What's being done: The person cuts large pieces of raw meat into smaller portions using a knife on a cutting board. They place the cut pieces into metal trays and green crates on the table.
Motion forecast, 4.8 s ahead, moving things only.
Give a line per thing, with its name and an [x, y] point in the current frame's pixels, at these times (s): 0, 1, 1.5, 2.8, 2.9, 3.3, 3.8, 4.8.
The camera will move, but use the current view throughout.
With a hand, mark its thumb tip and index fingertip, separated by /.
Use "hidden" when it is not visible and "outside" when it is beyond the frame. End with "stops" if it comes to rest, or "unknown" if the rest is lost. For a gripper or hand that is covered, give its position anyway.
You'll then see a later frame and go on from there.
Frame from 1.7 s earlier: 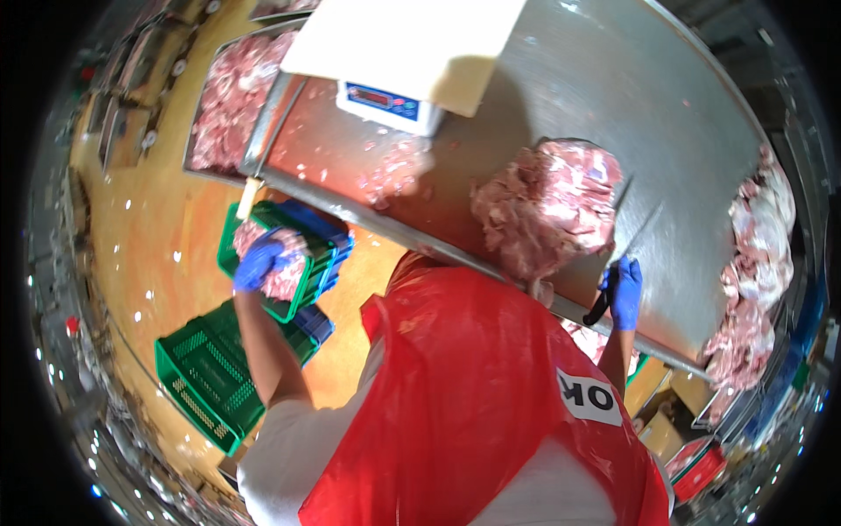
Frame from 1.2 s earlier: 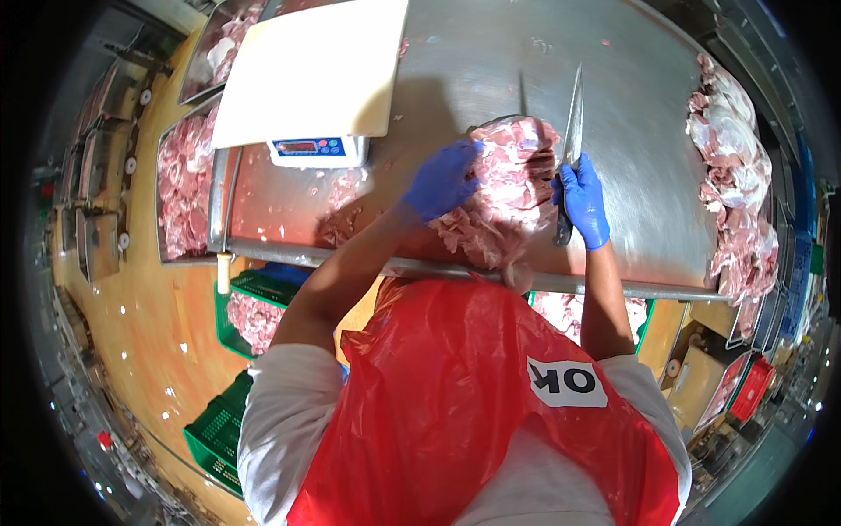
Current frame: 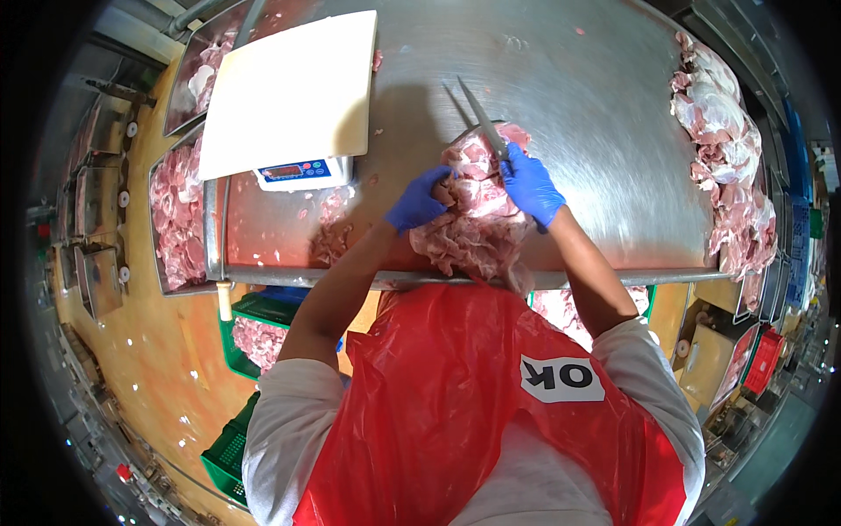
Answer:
black-handled butcher knife: [497, 142] [466, 209] [476, 228] [544, 189] [547, 188] [519, 201] [521, 196] [462, 190]
large stamped cut of raw meat: [478, 204] [479, 199] [473, 201] [483, 197] [481, 194] [485, 200] [486, 202] [496, 197]
left hand: [452, 203]/[452, 179] [423, 191]/[417, 186] [430, 184]/[426, 174] [454, 180]/[445, 154] [456, 181]/[451, 152] [440, 195]/[443, 162] [435, 207]/[446, 185] [459, 198]/[448, 187]
right hand: [503, 164]/[507, 157] [466, 217]/[467, 224] [488, 245]/[491, 250] [547, 201]/[547, 206] [549, 203]/[550, 207] [524, 216]/[529, 211] [525, 211]/[527, 204] [479, 212]/[481, 204]

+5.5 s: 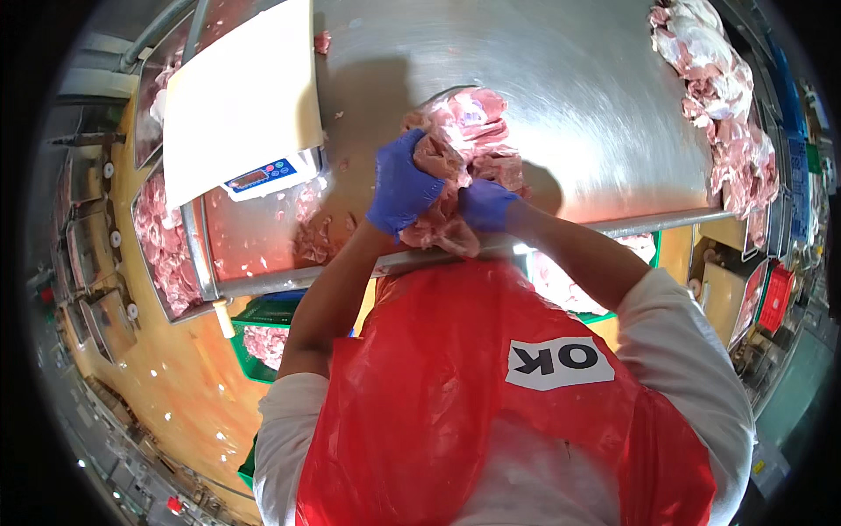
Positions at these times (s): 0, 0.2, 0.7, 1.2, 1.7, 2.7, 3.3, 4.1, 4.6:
black-handled butcher knife: [453, 188] [456, 195] [478, 192] [495, 190] [584, 159] [471, 170] [525, 195] [594, 154] [585, 179]
large stamped cut of raw meat: [463, 158] [467, 155] [516, 130] [516, 130] [528, 37] outside stops
thick pink slab of raw meat: hidden hidden [417, 204] [331, 131] [471, 142] [477, 173] [487, 153] hidden hidden
flat fatty piece of raw meat: hidden hidden hidden hidden hidden hidden hidden [487, 119] [493, 153]
left hand: [435, 153]/[427, 138] [418, 146]/[412, 126] [392, 198]/[385, 158] [278, 127]/[243, 36] [410, 115]/[409, 110] [467, 207]/[452, 187] [489, 174]/[487, 151] unknown
right hand: [482, 217]/[481, 206] [464, 218]/[467, 204] [482, 215]/[481, 205] [516, 207]/[513, 197] [579, 176]/[584, 173] [489, 191]/[491, 184] [515, 221]/[517, 216] [589, 154]/[585, 159] [579, 185]/[576, 189]

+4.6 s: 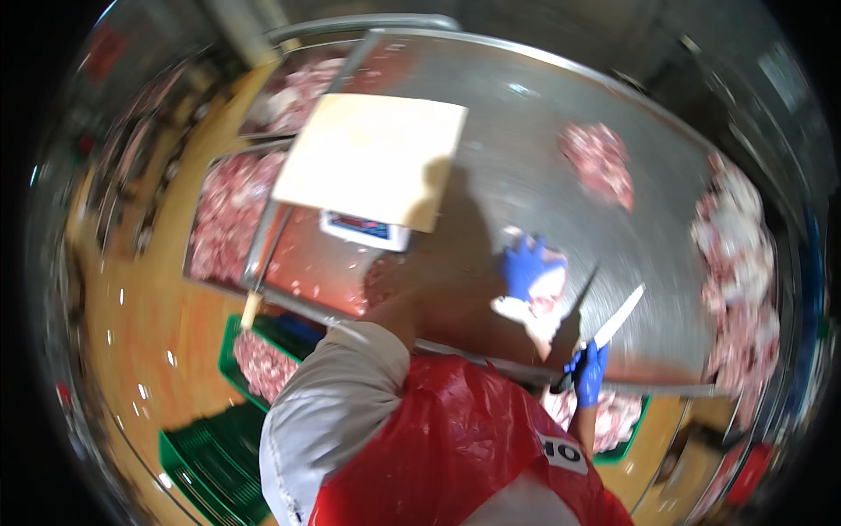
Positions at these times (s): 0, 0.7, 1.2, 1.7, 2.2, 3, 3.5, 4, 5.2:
black-handled butcher knife: [599, 339] [606, 380] [604, 358] [623, 365] [585, 297] [491, 153] [441, 112] [496, 166] [367, 164]
large stamped cut of raw meat: [598, 162] [598, 162] [604, 160] [584, 206] [545, 291] [430, 181] [362, 148] stops
flat fatty piece of raw meat: [536, 299] [428, 69] hidden hidden hidden hidden hidden hidden hidden
left hand: [547, 273]/[544, 252] [418, 60]/[418, 7] [613, 209]/[628, 182] [570, 241]/[577, 220] [541, 278]/[541, 270] [403, 156]/[418, 146] [302, 121]/[309, 116] [210, 157]/[211, 149] [341, 173]/[328, 142]
right hand: [593, 343]/[589, 346] [599, 381]/[595, 384] [596, 362]/[591, 367] [615, 367]/[609, 370] [582, 300]/[577, 293] [491, 141]/[484, 138] [433, 119]/[436, 123] [489, 176]/[488, 180] [363, 178]/[373, 170]

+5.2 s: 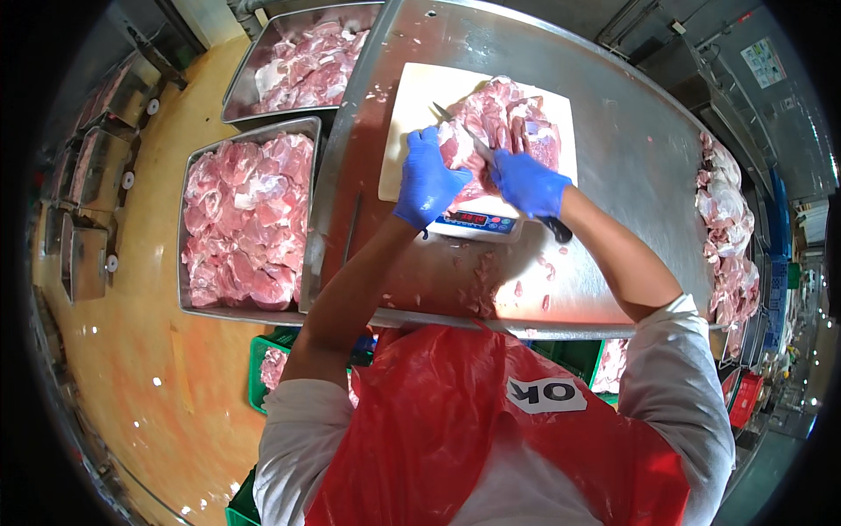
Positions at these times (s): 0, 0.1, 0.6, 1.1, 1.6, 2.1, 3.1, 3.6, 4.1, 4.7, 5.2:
black-handled butcher knife: [491, 158] [499, 186] [542, 197] [458, 135] [519, 210] [454, 122] [630, 288] [568, 189] [563, 156] [549, 143] [485, 136]
left hand: [463, 168]/[442, 130] [466, 170]/[444, 134] [448, 150]/[435, 119] [451, 159]/[431, 140] [455, 150]/[425, 102] [408, 136]/[398, 106] outside [517, 77]/[515, 56] [490, 106]/[497, 103] [479, 182]/[482, 152] [463, 144]/[453, 140]
right hand: [494, 174]/[496, 164] [506, 203]/[509, 189] [545, 221]/[551, 214] [471, 172]/[475, 160] [515, 241]/[528, 234] [447, 155]/[455, 141] [623, 290]/[617, 297] [559, 193]/[555, 186] [551, 159]/[543, 151] [545, 155]/[544, 162] [482, 156]/[490, 152]

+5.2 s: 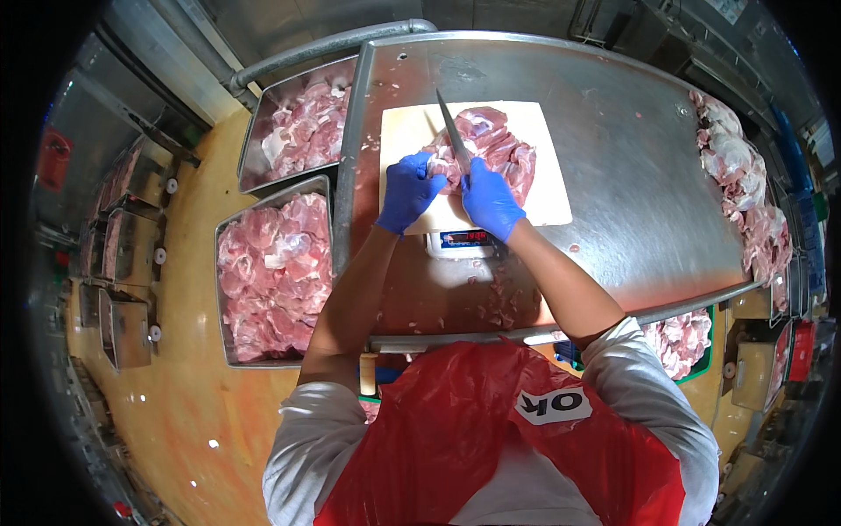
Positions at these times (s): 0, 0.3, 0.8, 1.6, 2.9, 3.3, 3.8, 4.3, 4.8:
black-handled butcher knife: [464, 160] [469, 209] [515, 246] [517, 253] [499, 241] [609, 227] [557, 198] [360, 223] [447, 295]
large stamped cut of raw meat: [486, 155] [484, 162] [495, 173] [495, 173] [495, 173] [495, 173] [506, 181] [348, 246] [278, 252]
small strip of raw meat: hidden hidden [391, 169] [301, 144] hidden hidden hidden hidden hidden
left hand: [443, 173]/[434, 171] [437, 178]/[432, 172] [374, 175]/[378, 166] [297, 151]/[298, 146] [426, 228]/[425, 226] [293, 100]/[284, 92] [497, 176]/[491, 147] [327, 269]/[296, 227] [275, 346]/[272, 336]
right hand: [466, 179]/[473, 173] [470, 228]/[475, 215] [531, 272]/[530, 252] [535, 275]/[535, 254] [516, 257]/[516, 246] [598, 230]/[592, 233] [554, 180]/[544, 175] [365, 233]/[359, 227] [450, 307]/[450, 308]

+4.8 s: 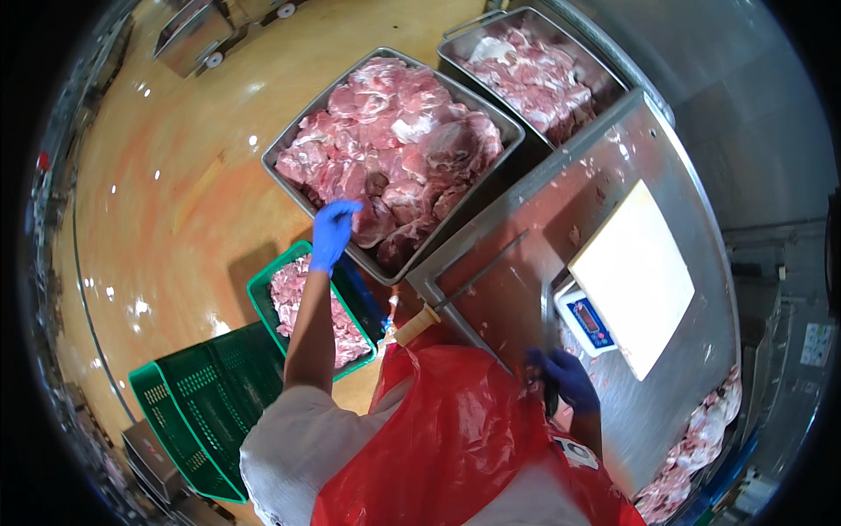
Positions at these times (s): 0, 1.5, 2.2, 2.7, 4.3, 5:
black-handled butcher knife: [548, 345] [580, 464] [593, 454] [585, 438] [576, 442] [528, 500]
large stamped cut of raw meat: [451, 149] [474, 174] [462, 141] [460, 132] [497, 160] hidden
left hand: [350, 211]/[359, 201] [447, 187]/[444, 167] [454, 153]/[442, 135] [438, 132]/[439, 115] [470, 133]/[486, 119] [572, 409]/[576, 409]
right hand: [545, 357]/[536, 351] [580, 466]/[576, 461] [591, 456]/[587, 451] [585, 439]/[575, 435] [578, 445]/[574, 436] [526, 499]/[523, 495]

